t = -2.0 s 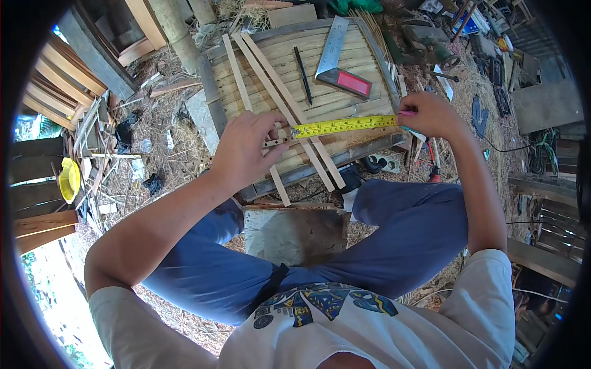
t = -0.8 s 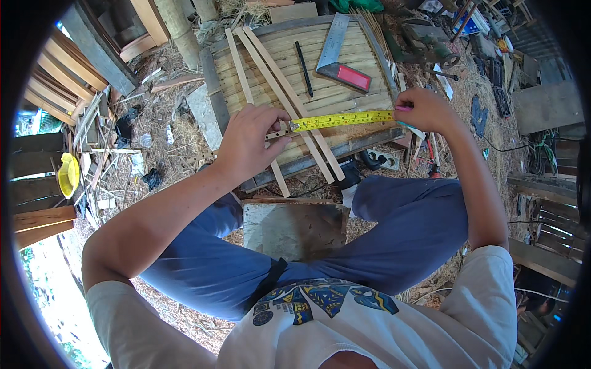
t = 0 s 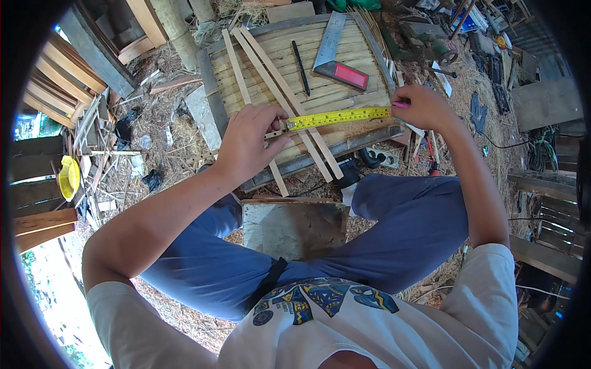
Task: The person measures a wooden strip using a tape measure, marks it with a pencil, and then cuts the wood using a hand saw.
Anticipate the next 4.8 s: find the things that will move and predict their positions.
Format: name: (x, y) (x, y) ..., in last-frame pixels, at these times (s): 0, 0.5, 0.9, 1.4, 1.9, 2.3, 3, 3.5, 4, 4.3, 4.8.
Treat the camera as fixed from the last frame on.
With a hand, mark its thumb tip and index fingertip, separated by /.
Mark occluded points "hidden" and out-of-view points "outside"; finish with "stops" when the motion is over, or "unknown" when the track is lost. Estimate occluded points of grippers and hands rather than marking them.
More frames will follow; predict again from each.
pink tape measure with yellow blade: (401, 104) (401, 104) (400, 104) (397, 101) (390, 99) (390, 99) (395, 98) (394, 97) stops
right hand: (394, 108)/(398, 103) (395, 108)/(400, 104) (393, 108)/(399, 104) (390, 104)/(396, 99) (387, 105)/(390, 99) (385, 102)/(392, 98) (387, 101)/(394, 97) (388, 100)/(394, 94) (385, 99)/(392, 94) stops

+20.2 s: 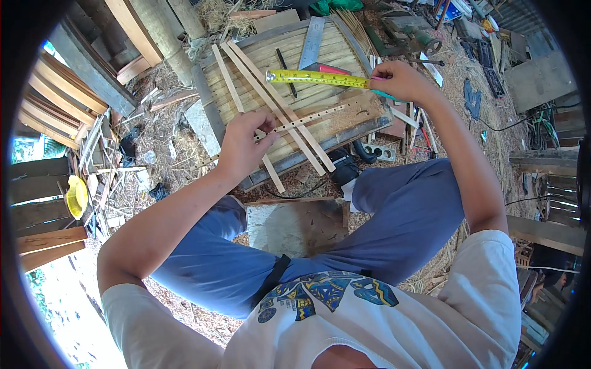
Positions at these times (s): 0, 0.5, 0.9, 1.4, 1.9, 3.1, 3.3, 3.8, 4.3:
pink tape measure with yellow blade: (379, 79) (377, 80) (375, 80) (350, 53) hidden (330, 69) stops
black pencil: (286, 72) (286, 72) (286, 72) (286, 72) (286, 72) (310, 109) (310, 111) stops
right hand: (368, 83)/(375, 82) (366, 84)/(372, 85) (366, 85)/(373, 87) (337, 56)/(345, 53) (298, 64)/(304, 55) (287, 121)/(291, 115) (289, 122)/(294, 116) (284, 124)/(291, 120) (283, 124)/(290, 121)

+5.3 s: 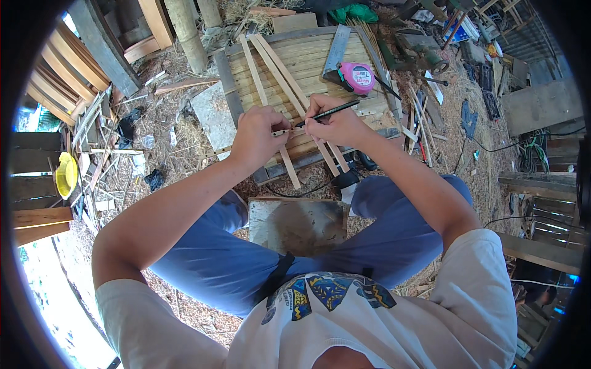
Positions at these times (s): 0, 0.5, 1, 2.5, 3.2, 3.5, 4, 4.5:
thin wooden strip with drilled holes: (300, 129) (299, 129) (299, 129) (300, 129) (300, 128) (300, 127) (301, 127) (253, 69)
black pencil: (327, 113) (326, 112) (326, 113) (327, 112) (327, 111) (329, 111) (335, 103) hidden
left hand: (285, 131)/(285, 125) (286, 131)/(285, 124) (286, 131)/(285, 124) (284, 131)/(285, 124) (286, 130)/(285, 124) (286, 132)/(285, 125) (285, 129)/(283, 122) (230, 92)/(224, 87)
right hand: (306, 122)/(312, 118) (305, 121)/(312, 118) (305, 122)/(312, 118) (304, 121)/(312, 119) (304, 121)/(311, 118) (304, 122)/(312, 119) (311, 104)/(318, 103) (323, 97)/(333, 97)

